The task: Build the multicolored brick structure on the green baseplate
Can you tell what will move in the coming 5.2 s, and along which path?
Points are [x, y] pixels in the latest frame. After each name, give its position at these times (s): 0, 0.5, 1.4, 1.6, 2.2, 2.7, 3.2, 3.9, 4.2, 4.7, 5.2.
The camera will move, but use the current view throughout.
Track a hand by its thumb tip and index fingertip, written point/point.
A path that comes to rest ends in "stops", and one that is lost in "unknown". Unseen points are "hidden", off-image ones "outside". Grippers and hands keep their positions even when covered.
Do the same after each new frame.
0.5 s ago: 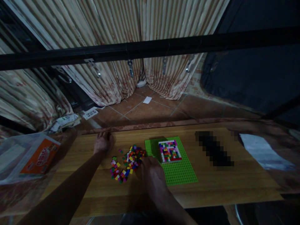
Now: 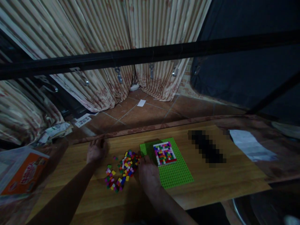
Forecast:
small toy brick: [140, 157] [147, 162] [166, 148] [165, 146] [166, 146] [166, 145] [167, 146] hidden hidden hidden hidden
right hand: [144, 166]/[139, 164] [151, 165]/[145, 163] [170, 149]/[166, 147] [168, 146]/[164, 146] [169, 146]/[165, 145] [169, 146]/[166, 143] [169, 146]/[167, 143] [161, 155]/[161, 145] [155, 156]/[157, 143] [150, 160]/[152, 146] [138, 158]/[136, 157]

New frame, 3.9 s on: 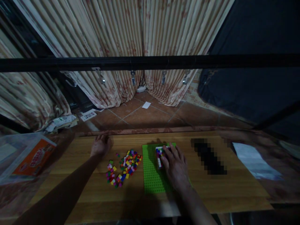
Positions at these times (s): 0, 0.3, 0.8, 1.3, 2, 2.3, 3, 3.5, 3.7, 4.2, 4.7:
small reddish toy brick: hidden hidden [140, 159] [139, 157] [167, 150] [171, 150] [170, 149] [172, 149] [172, 149] [169, 149] hidden
right hand: [163, 157]/[164, 148] [158, 158]/[160, 146] [152, 161]/[155, 147] [140, 157]/[138, 156] [170, 155]/[168, 151] [174, 153]/[171, 149] [172, 152]/[170, 149] [174, 151]/[172, 149] [173, 151]/[171, 148] [173, 156]/[168, 148] [173, 158]/[167, 147]

